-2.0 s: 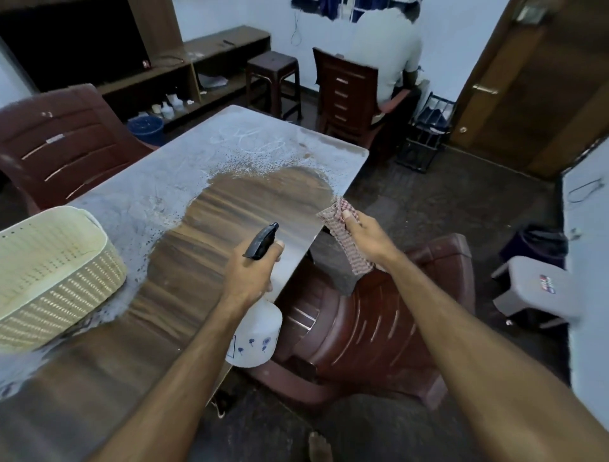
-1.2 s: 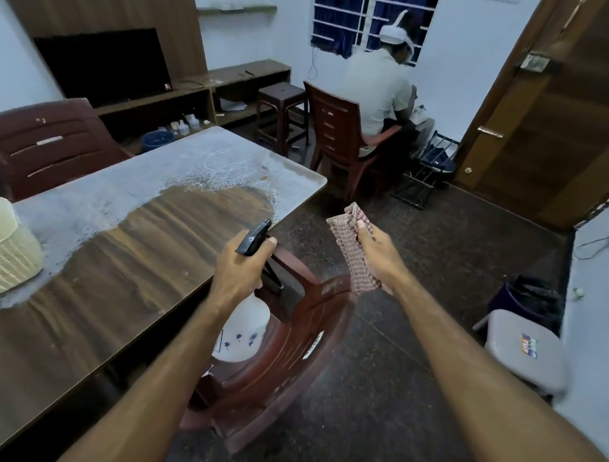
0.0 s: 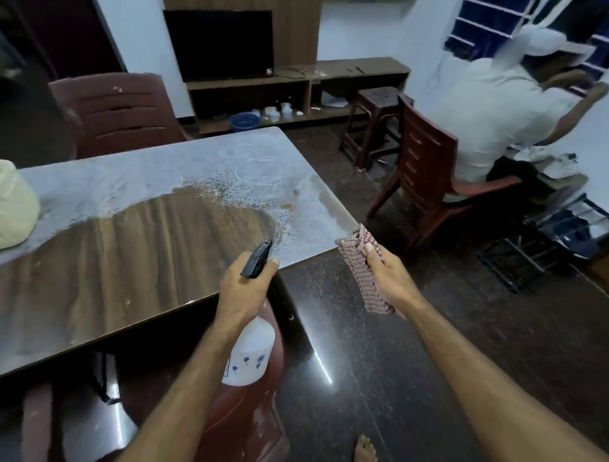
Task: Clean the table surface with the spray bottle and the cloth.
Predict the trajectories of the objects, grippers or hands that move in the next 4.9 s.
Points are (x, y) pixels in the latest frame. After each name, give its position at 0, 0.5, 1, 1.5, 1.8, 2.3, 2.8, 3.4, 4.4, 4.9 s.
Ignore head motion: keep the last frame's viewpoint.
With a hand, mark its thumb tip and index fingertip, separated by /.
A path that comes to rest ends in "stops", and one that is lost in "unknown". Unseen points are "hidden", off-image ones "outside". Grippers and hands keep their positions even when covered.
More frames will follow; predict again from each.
white spray bottle with black nozzle: (252, 335) (309, 301) (302, 250) (304, 230) (319, 221) (328, 198) (336, 208) (360, 237) (374, 263) (366, 260)
red and white checkered cloth: (362, 269) (369, 222) (341, 191) (316, 168) (312, 156) (312, 151) (311, 157) (306, 165) (292, 182) (307, 218)
left hand: (277, 257)/(266, 272) (306, 234)/(298, 245) (291, 193)/(285, 208) (280, 181)/(280, 190) (284, 177)/(280, 184) (290, 167)/(298, 166) (298, 173)/(300, 178) (321, 204)/(323, 220) (326, 237)/(331, 252) (318, 233)/(324, 248)
right hand: (364, 242)/(355, 240) (368, 198)/(355, 202) (336, 170)/(327, 176) (310, 149)/(302, 160) (304, 138)/(300, 151) (303, 136)/(303, 150) (302, 142)/(300, 156) (297, 151)/(294, 164) (294, 177)/(285, 182) (315, 225)/(295, 220)

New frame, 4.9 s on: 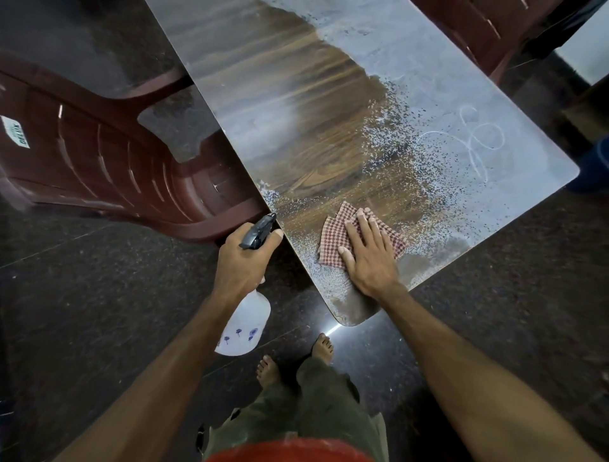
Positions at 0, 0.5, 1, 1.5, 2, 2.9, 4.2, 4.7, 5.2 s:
white spray bottle with black nozzle: (247, 311) (285, 264) (300, 237) (298, 244) (292, 270) (255, 319) (294, 327) (317, 309) (359, 275)
red and white checkered cloth: (354, 235) (379, 163) (389, 119) (385, 129) (319, 193) (323, 211) (347, 281) (393, 241) (427, 215)
left hand: (278, 230)/(265, 245) (304, 192)/(296, 204) (310, 172)/(303, 183) (299, 178)/(290, 193) (286, 199)/(284, 212) (268, 236)/(263, 245) (325, 247)/(316, 256) (350, 230)/(334, 239) (392, 206)/(379, 213)
right hand: (341, 246)/(350, 220) (368, 169)/(380, 150) (380, 123)/(392, 108) (377, 136)/(384, 120) (314, 214)/(302, 192) (308, 229)/(308, 200) (329, 301)/(331, 269) (371, 249)/(383, 223) (409, 219)/(421, 197)

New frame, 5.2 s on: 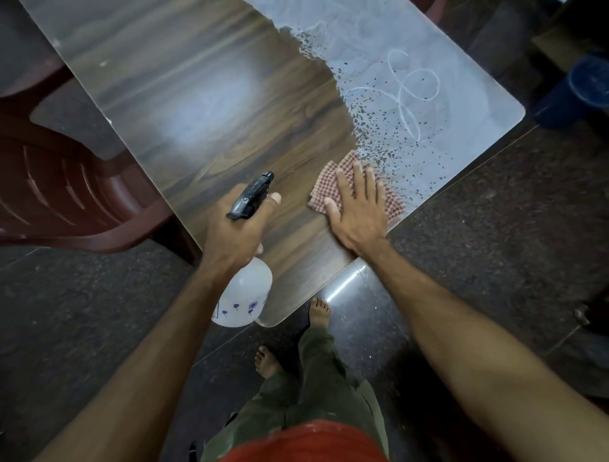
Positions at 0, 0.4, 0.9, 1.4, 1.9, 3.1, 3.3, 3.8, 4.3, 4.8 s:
white spray bottle with black nozzle: (245, 279) (299, 246) (310, 215) (303, 171) (302, 178) (321, 171) (336, 163) (347, 159) (350, 162) (389, 151)
red and white checkered cloth: (351, 189) (355, 211) (348, 210) (338, 208) (382, 176) (414, 133) (393, 142) (436, 125) (424, 155) (427, 161)
left hand: (275, 194)/(267, 202) (358, 171)/(336, 185) (371, 134)/(350, 152) (348, 75)/(329, 102) (344, 92)/(329, 115) (348, 87)/(345, 102) (365, 79)/(364, 88) (381, 77)/(373, 99) (404, 91)/(379, 110) (466, 92)/(435, 102)
right hand: (330, 197)/(344, 169) (316, 225)/(328, 197) (317, 224)/(324, 198) (318, 224)/(325, 197) (361, 184)/(372, 158) (393, 136)/(407, 115) (368, 155)/(379, 130) (412, 127)/(428, 107) (401, 169)/(411, 147) (403, 166)/(411, 146)

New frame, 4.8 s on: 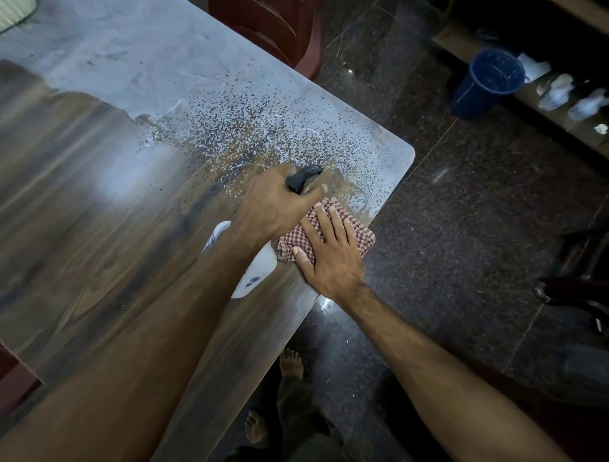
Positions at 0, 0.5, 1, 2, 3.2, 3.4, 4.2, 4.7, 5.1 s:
white spray bottle with black nozzle: (257, 264) (245, 227) (215, 227) (123, 297) (196, 241) (216, 234) (246, 214) (252, 204) (241, 201)
red and white checkered cloth: (324, 232) (321, 227) (321, 227) (237, 243) (287, 195) (332, 159) (358, 167) (353, 138) (351, 127)
left hand: (323, 181)/(296, 194) (297, 137)/(278, 153) (249, 129)/(239, 149) (128, 191)/(134, 206) (194, 139)/(199, 147) (216, 135)/(221, 143) (240, 118)/(238, 135) (248, 112)/(249, 129) (236, 110)/(237, 123)
right hand: (298, 247)/(306, 218) (298, 247)/(306, 217) (298, 247)/(307, 218) (211, 266)/(218, 230) (271, 220)/(267, 188) (312, 174)/(317, 146) (337, 188)/(340, 160) (327, 152)/(336, 126) (328, 138)/(337, 112)

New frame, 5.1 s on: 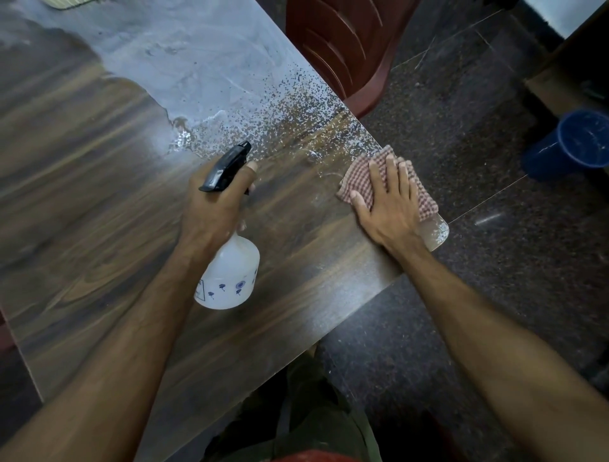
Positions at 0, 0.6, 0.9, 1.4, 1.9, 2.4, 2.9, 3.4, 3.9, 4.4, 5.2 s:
white spray bottle with black nozzle: (231, 257) (212, 242) (201, 243) (175, 238) (142, 232) (121, 223) (92, 233) (107, 228) (181, 198) (197, 136) (179, 157)
red and white checkered cloth: (385, 186) (353, 174) (317, 144) (331, 125) (269, 174) (249, 165) (202, 148) (236, 129) (304, 97) stops
left hand: (252, 163)/(252, 173) (224, 148)/(227, 153) (210, 148)/(213, 153) (181, 147)/(186, 155) (146, 140)/(155, 153) (120, 130)/(133, 146) (88, 139)/(98, 143) (102, 134)/(109, 142) (183, 102)/(186, 123) (195, 29)/(194, 71) (156, 64)/(167, 93)
right hand: (356, 193)/(376, 164) (327, 188)/(342, 156) (288, 158)/(306, 127) (304, 129)/(326, 103) (242, 201)/(250, 168) (227, 187)/(234, 157) (176, 166)/(185, 134) (206, 142)/(219, 113) (280, 110)/(290, 84) (281, 114)/(290, 87) (282, 114)/(290, 87)

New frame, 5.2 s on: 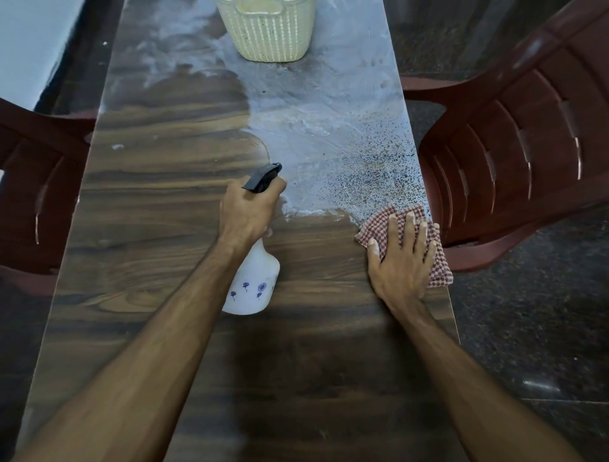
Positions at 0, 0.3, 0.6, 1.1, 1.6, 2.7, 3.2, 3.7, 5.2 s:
white spray bottle with black nozzle: (255, 263) (254, 261) (254, 255) (251, 270) (238, 280) (203, 226) (247, 223) (313, 231) (264, 246)
red and white checkered cloth: (404, 245) (405, 245) (404, 244) (404, 245) (399, 232) (304, 212) (328, 205) (369, 172) (295, 173)
left hand: (284, 179)/(280, 199) (266, 175)/(272, 196) (264, 165)/(272, 187) (266, 178)/(269, 206) (256, 184)/(250, 204) (214, 142)/(221, 160) (255, 138)/(260, 155) (310, 145)/(310, 166) (240, 157)/(248, 176)
right hand: (375, 244)/(398, 220) (374, 244)/(398, 220) (374, 244)/(397, 221) (374, 245)/(397, 222) (367, 232)/(388, 208) (277, 230)/(287, 202) (303, 226)/(307, 196) (345, 190)/(347, 161) (278, 198)/(271, 173)

